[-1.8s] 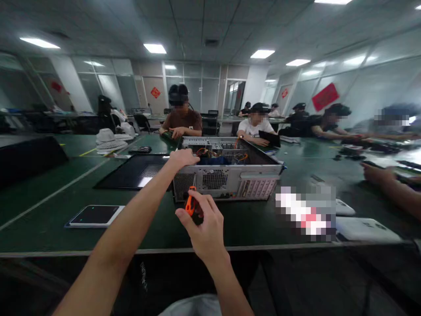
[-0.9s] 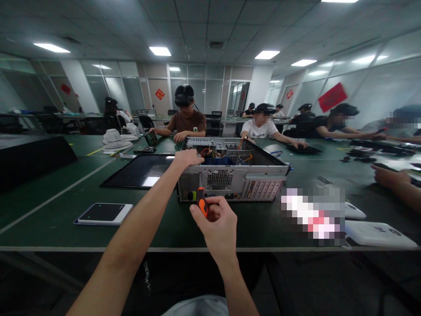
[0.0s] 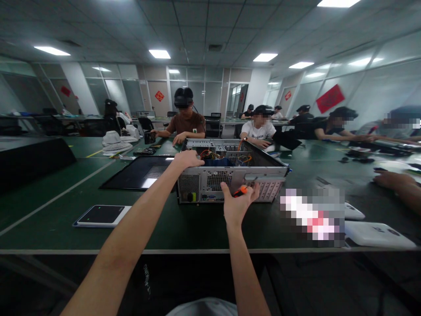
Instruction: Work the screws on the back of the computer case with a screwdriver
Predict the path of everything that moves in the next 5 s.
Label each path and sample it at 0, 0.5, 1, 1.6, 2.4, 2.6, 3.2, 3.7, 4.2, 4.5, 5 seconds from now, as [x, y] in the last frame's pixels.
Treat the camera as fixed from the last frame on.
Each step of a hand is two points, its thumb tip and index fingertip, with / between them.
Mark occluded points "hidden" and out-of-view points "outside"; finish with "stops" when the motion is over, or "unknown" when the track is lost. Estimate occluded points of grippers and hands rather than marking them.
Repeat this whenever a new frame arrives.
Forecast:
orange and black screwdriver: [242, 190] [239, 184] [239, 184] [243, 188] [243, 194] [249, 197] [244, 214] [235, 211] [228, 211] [218, 212] [211, 214]
small metal screw: hidden hidden hidden hidden [226, 214] [226, 214] [218, 207] [211, 201] [204, 195] [195, 197] [188, 198]
left hand: [203, 162]/[197, 157] [203, 162]/[196, 156] [204, 162]/[197, 157] [204, 159]/[201, 155] [202, 177]/[201, 165] [202, 176]/[201, 164] [222, 203]/[220, 202] [222, 215]/[222, 215] [205, 203]/[204, 196] [194, 199]/[193, 192] [187, 201]/[187, 191]
right hand: [226, 182]/[239, 188] [223, 181]/[233, 186] [223, 181]/[233, 185] [228, 183]/[235, 191] [237, 186]/[234, 197] [241, 189]/[237, 199] [234, 204]/[236, 219] [231, 213]/[237, 214] [226, 213]/[232, 216] [220, 216]/[220, 215] [213, 218]/[211, 215]

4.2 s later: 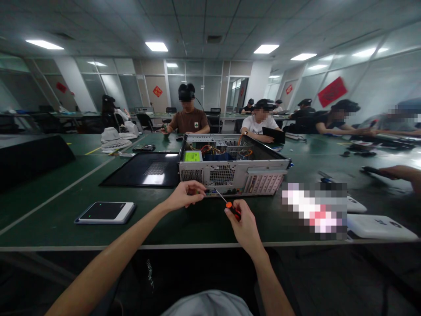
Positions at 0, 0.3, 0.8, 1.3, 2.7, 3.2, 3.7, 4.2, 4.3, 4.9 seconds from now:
orange and black screwdriver: [230, 206] [220, 208] [213, 210] [211, 213] [203, 217] [179, 222] stops
small metal screw: [205, 190] [197, 193] [190, 194] [192, 203] [183, 202] hidden hidden hidden hidden hidden
left hand: [206, 199]/[205, 191] [195, 195]/[194, 188] [189, 197]/[188, 187] [191, 204]/[192, 196] [183, 203]/[186, 196] [179, 196]/[188, 187] [178, 194]/[181, 187] [171, 194]/[176, 189] [167, 188]/[172, 182] [206, 155]/[198, 149]
right hand: [228, 209]/[233, 212] [222, 211]/[222, 211] [215, 214]/[212, 211] [213, 217]/[210, 213] [203, 223]/[201, 218] [170, 240]/[174, 222] [168, 244]/[173, 226] [168, 243]/[173, 226] [169, 243]/[173, 223] [173, 242]/[170, 228]

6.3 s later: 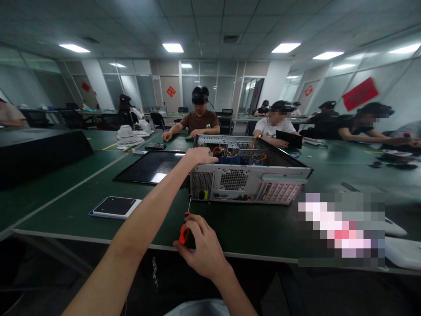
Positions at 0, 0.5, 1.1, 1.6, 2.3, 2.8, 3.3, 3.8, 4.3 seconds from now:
orange and black screwdriver: [185, 226] [183, 226] [184, 226] [186, 224] [187, 224] [191, 199] [183, 200] [197, 193] [192, 191]
left hand: [218, 160]/[209, 154] [220, 163]/[210, 154] [219, 163]/[215, 155] [219, 163]/[215, 155] [218, 163]/[215, 155] [218, 163]/[215, 155] [219, 162]/[214, 155] [187, 161]/[191, 151] [201, 168]/[202, 159]
right hand: [176, 243]/[178, 226] [174, 245]/[175, 226] [176, 243]/[175, 227] [176, 241]/[181, 225] [174, 241]/[184, 226] [174, 212]/[190, 200] [170, 212]/[177, 197] [195, 206]/[194, 191] [186, 209]/[193, 190]

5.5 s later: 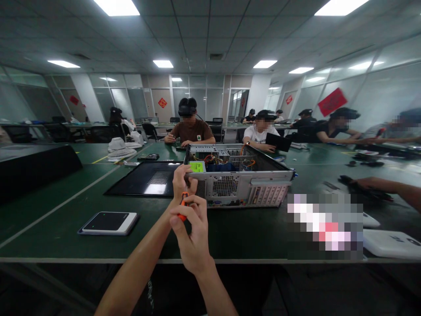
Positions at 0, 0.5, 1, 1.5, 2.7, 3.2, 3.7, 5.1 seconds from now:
orange and black screwdriver: [184, 204] [177, 207] [178, 208] [179, 209] [181, 211] [183, 208] [184, 209] [259, 214]
left hand: [190, 178]/[190, 167] [189, 178]/[189, 166] [191, 179]/[196, 173] [192, 180]/[197, 175] [191, 174]/[196, 174] [191, 171]/[196, 168] [191, 170]/[196, 169] [195, 158]/[200, 159]
right hand: [171, 219]/[169, 211] [169, 221]/[177, 206] [175, 221]/[169, 206] [167, 222]/[175, 207] [169, 226]/[178, 212] [181, 222]/[178, 211] [176, 223]/[180, 208] [278, 222]/[273, 212]

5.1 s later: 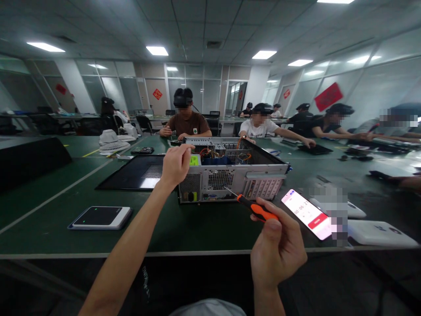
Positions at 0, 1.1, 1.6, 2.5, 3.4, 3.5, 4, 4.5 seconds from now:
orange and black screwdriver: [253, 206] [257, 210] [253, 210] [252, 209] [200, 232] [200, 231] [203, 231] [203, 233]
left hand: [189, 151]/[195, 151] [222, 216]/[224, 213] [225, 219]/[225, 218] [227, 217]/[230, 214] [203, 214]/[193, 213] [203, 213]/[194, 213] stops
right hand: [271, 214]/[267, 204] [276, 215]/[271, 207] [269, 215]/[264, 208] [268, 216]/[263, 208] [197, 252]/[197, 248] [198, 250]/[196, 245] [203, 247]/[199, 243] [204, 249]/[198, 245]

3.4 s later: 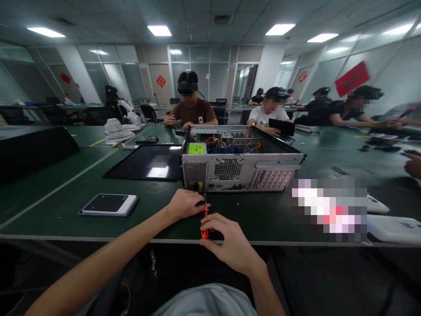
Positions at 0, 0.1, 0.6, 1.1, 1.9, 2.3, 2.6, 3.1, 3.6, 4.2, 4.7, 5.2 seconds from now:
orange and black screwdriver: [206, 222] [205, 222] [208, 222] [209, 223] [209, 223] [209, 225] [208, 223] [209, 217] [208, 220] [209, 218] [211, 215] [210, 220]
left hand: [209, 204]/[198, 204] [209, 204]/[200, 203] [208, 206]/[201, 206] [208, 206]/[203, 205] [210, 207]/[204, 205] [209, 206]/[203, 205] [208, 200]/[206, 200] [211, 195]/[229, 181] unknown
right hand: [203, 242]/[202, 238] [204, 240]/[201, 235] [209, 238]/[204, 233] [209, 239]/[203, 235] [208, 240]/[204, 235] [209, 239]/[199, 231] [207, 239]/[201, 232] [210, 226]/[201, 222] [203, 238]/[204, 220] [207, 228]/[201, 221] [214, 220]/[205, 215] [202, 236]/[202, 221]

